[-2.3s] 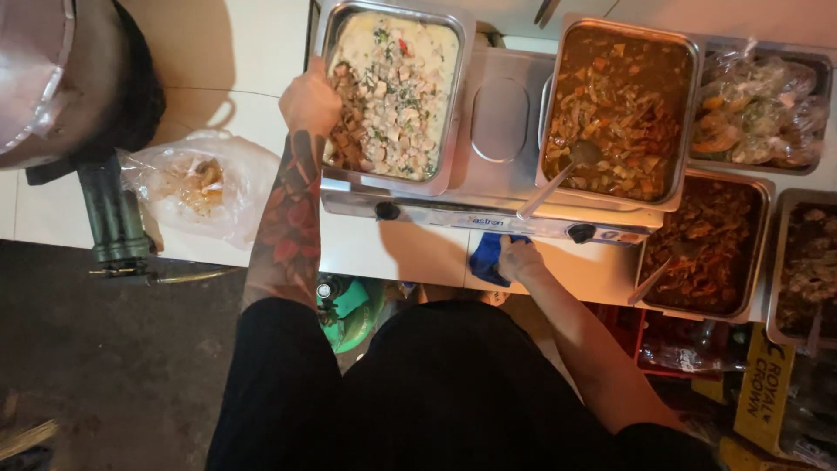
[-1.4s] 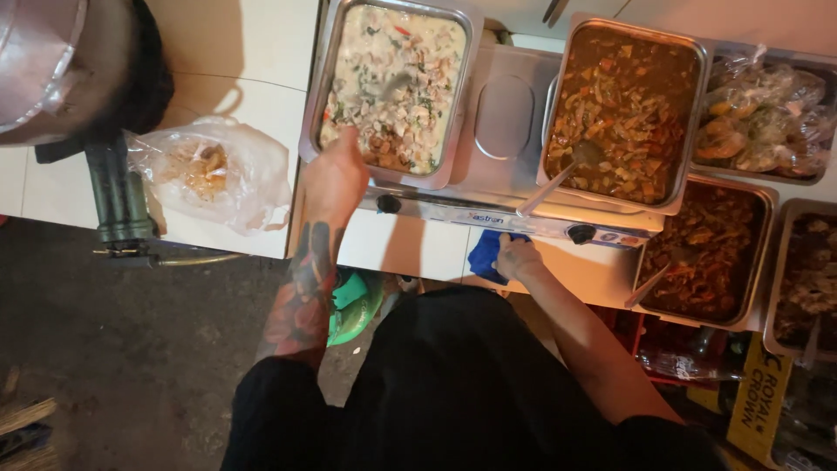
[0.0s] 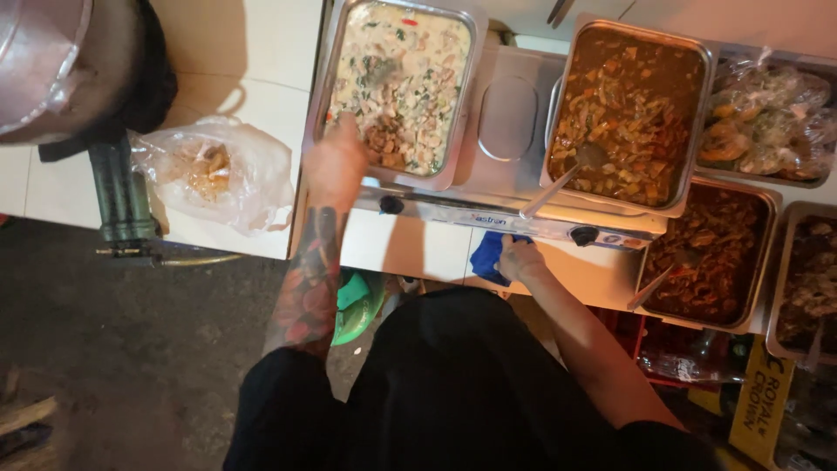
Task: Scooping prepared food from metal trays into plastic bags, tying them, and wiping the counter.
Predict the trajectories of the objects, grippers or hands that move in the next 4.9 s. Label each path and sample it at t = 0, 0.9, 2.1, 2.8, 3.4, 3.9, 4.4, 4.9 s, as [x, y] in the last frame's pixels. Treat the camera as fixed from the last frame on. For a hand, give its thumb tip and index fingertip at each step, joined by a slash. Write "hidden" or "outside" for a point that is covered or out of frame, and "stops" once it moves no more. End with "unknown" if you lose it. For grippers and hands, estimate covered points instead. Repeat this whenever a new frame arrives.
blue cloth: [490, 258] [493, 253] [574, 268] [541, 126] [560, 79] [567, 46] [634, 251] [653, 268]
metal serving spoon: [369, 89] [344, 123] stops
left hand: [350, 142]/[350, 126] [365, 185]/[358, 175] [589, 297]/[589, 259] [557, 118]/[540, 120] [569, 77]/[555, 76] [574, 46]/[556, 39] [645, 289]/[664, 235] [547, 186]/[537, 173]
right hand: [496, 263]/[508, 246] [497, 263]/[508, 245] [579, 280]/[571, 263] [591, 279]/[579, 266] [581, 284]/[573, 276] [582, 296]/[578, 286] [641, 252]/[614, 234] [661, 256]/[657, 251]

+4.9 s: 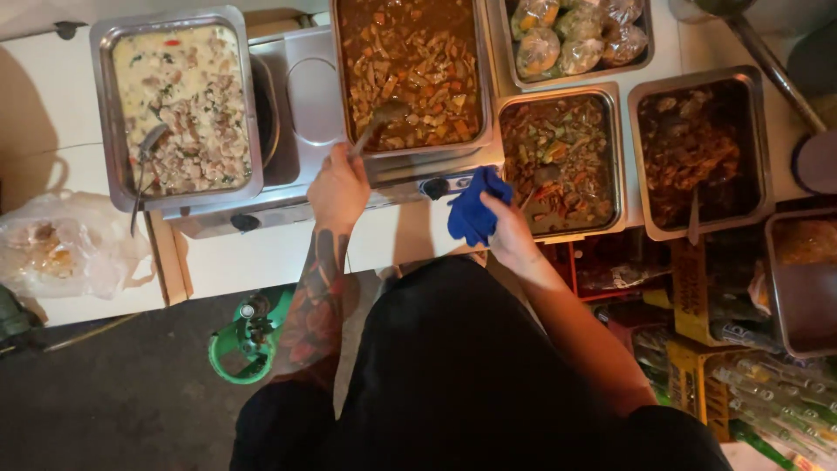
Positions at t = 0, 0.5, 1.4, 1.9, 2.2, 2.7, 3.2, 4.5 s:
blue cloth: [476, 207] [479, 159] [446, 205] [440, 215] stops
long-handled serving spoon: [369, 133] [371, 115] [377, 79] [392, 76] [400, 75] [379, 96] [377, 15] [399, 80]
left hand: [358, 161]/[347, 151] [415, 126]/[418, 116] [360, 108]/[350, 110] [366, 100]/[365, 89] [375, 112]/[385, 93] [359, 146]/[360, 126] [373, 53]/[384, 25] [383, 119]/[384, 101]
right hand: [476, 193]/[480, 189] [485, 142]/[495, 138] [445, 233]/[464, 200] [439, 241]/[443, 220] [444, 224]/[447, 213] [442, 220]/[448, 210] [450, 232]/[452, 219] [439, 242]/[439, 224]

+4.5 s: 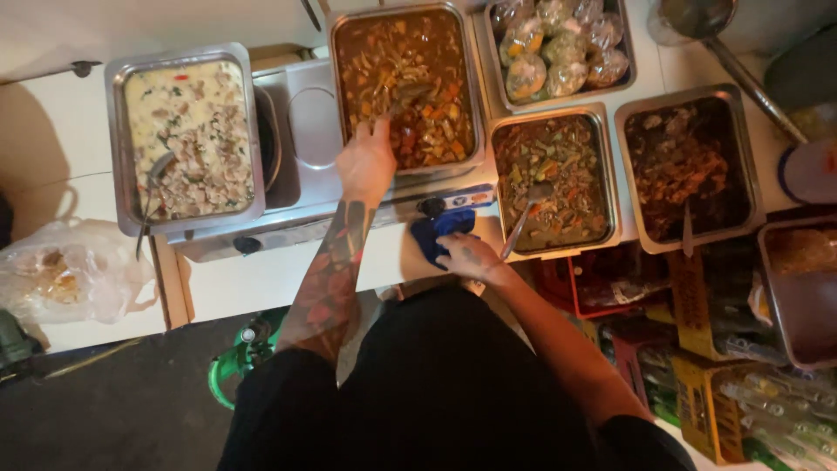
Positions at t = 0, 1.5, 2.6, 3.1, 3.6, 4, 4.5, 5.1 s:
blue cloth: [438, 235] [355, 248] [331, 177] [334, 191] [356, 247] [372, 256] stops
long-handled serving spoon: [398, 105] [377, 167] stops
small metal serving spoon: [688, 226] [688, 226] [688, 226] [688, 226] [688, 226] [688, 226] [706, 237] [727, 203]
left hand: [383, 142]/[384, 125] [350, 241]/[351, 237] [341, 191]/[319, 181] [338, 203]/[325, 206] [403, 272]/[410, 256] [517, 268]/[519, 251] [676, 253]/[663, 251] [687, 227]/[680, 214]
right hand: [438, 258]/[438, 241] [492, 179]/[493, 180] [505, 170]/[507, 175] [486, 245]/[483, 237] [467, 279]/[473, 276] [634, 285]/[638, 282] [696, 251]/[685, 255] [708, 302]/[712, 298]

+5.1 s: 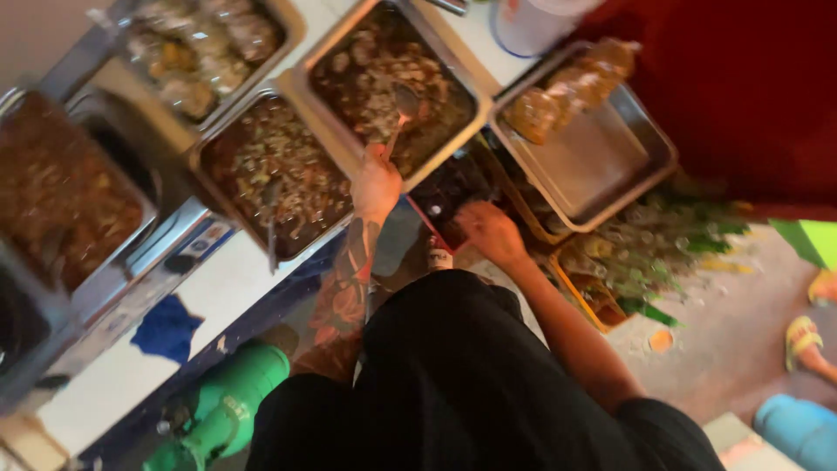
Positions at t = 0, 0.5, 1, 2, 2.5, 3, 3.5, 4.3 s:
small metal serving spoon: [399, 120] [398, 100] [376, 141] [400, 157] stops
tied plastic bag of brown stew: hidden hidden hidden [254, 40] [231, 19] [184, 109] [236, 133] [258, 38]
left hand: [385, 162]/[380, 149] [398, 139]/[394, 125] [373, 166]/[370, 168] [244, 300]/[243, 291] [238, 269]/[239, 261] [160, 177]/[205, 148] [211, 198]/[220, 179] [228, 299]/[231, 294]
right hand: [454, 218]/[460, 210] [479, 215]/[484, 209] [482, 223]/[488, 218] [246, 44]/[238, 23] outside [172, 62]/[158, 70] [198, 78]/[194, 77] [209, 17]/outside

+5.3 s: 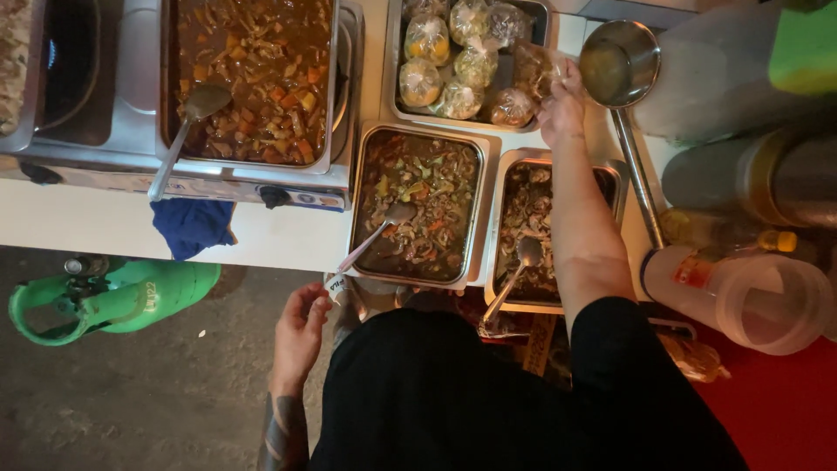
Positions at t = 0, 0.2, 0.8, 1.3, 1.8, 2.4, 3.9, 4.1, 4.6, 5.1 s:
tied plastic bag of brown stew: [535, 69] [532, 70] [518, 71] stops
tied plastic bag of dark meat: [425, 8] [425, 8] [425, 8] [425, 8] [425, 8] [425, 8] outside outside outside outside
right hand: [552, 82]/[566, 57] [550, 71]/[549, 55] [521, 76]/[511, 48] [482, 37]/[507, 4] [534, 14]/[525, 5] [551, 10]/[536, 8] outside outside outside outside

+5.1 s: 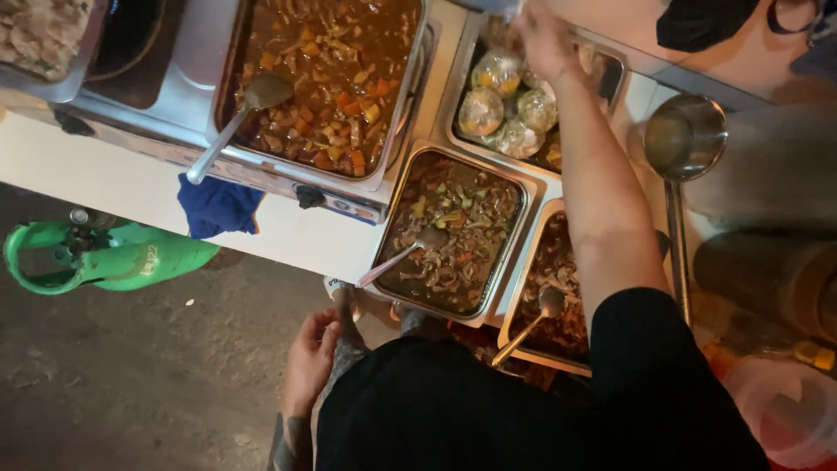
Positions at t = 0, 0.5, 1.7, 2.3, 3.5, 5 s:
blue cloth: [217, 205] [217, 205] [217, 205] [197, 203] [62, 157] [268, 222]
left hand: [335, 325]/[337, 316] [335, 323]/[337, 314] [327, 325]/[328, 320] [237, 223]/[227, 198] [100, 172]/[85, 155] [270, 244]/[280, 227]
right hand: [523, 14]/[513, 28] [558, 53]/[558, 72] [556, 50]/[568, 64] [296, 304]/[295, 295] [263, 276]/[279, 239] [267, 272]/[279, 262]

